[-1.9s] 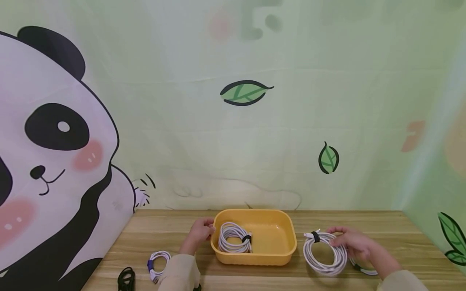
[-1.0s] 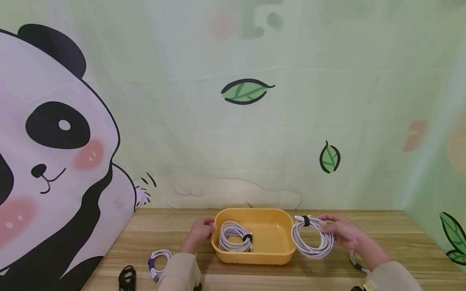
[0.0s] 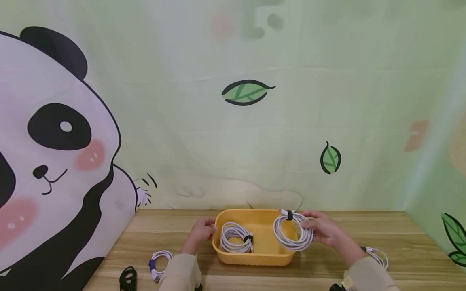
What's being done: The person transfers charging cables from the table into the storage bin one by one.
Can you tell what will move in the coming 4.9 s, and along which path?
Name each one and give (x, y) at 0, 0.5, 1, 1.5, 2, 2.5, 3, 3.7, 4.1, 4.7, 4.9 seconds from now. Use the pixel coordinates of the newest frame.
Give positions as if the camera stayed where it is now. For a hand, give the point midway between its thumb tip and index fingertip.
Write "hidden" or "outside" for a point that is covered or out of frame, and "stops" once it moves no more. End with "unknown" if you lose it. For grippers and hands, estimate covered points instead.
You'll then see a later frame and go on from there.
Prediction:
thick white coiled cable with black strap: (293, 230) (285, 230) (277, 230) (268, 232) (264, 233) (262, 236) (263, 238) (264, 240) stops
right hand: (291, 214) (284, 213) (276, 214) (269, 217) (266, 217) (264, 222) stops

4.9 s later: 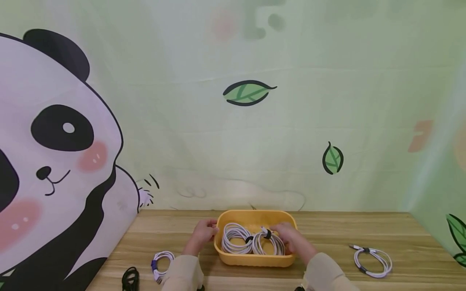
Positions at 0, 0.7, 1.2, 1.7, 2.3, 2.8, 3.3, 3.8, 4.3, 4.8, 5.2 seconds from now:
right hand: (267, 222) (272, 217) (275, 216) (279, 215) (292, 214) (307, 219) (322, 222) (333, 224) (345, 228) (354, 232) (356, 235)

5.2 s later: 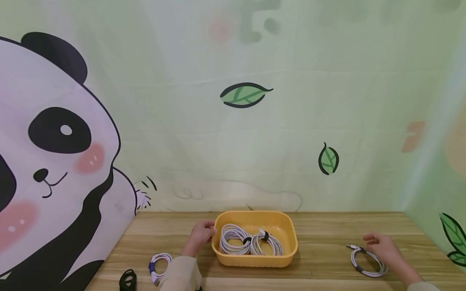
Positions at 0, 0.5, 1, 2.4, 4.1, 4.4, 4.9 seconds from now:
thin white coiled cable with gray straps: (369, 263) (369, 263) (366, 262) (361, 258) (337, 239) (329, 235) (315, 233)
right hand: (352, 235) (349, 239) (349, 240) (355, 244) (329, 228) (320, 225) (309, 223)

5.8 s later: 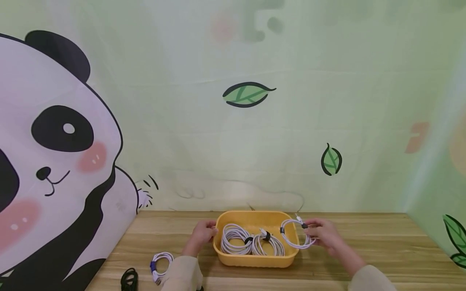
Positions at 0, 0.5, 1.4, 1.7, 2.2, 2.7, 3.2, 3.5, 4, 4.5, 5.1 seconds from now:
thin white coiled cable with gray straps: (299, 233) (291, 233) (279, 227) (271, 226) (264, 227) (260, 227) (256, 227) stops
right hand: (296, 221) (289, 220) (280, 217) (274, 216) (268, 218) (264, 218) (261, 219) stops

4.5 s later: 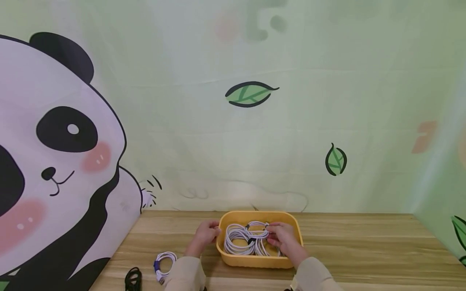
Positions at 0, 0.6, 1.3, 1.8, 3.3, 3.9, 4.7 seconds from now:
right hand: (262, 219) (262, 219) (267, 217) (272, 213) (292, 217) (291, 222) (290, 223)

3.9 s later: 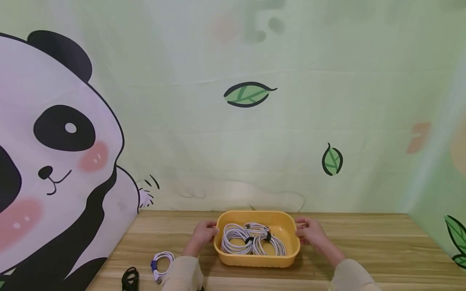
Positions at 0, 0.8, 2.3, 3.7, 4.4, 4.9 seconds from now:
left hand: (217, 221) (217, 221) (210, 226) (186, 233) (179, 234) (172, 236)

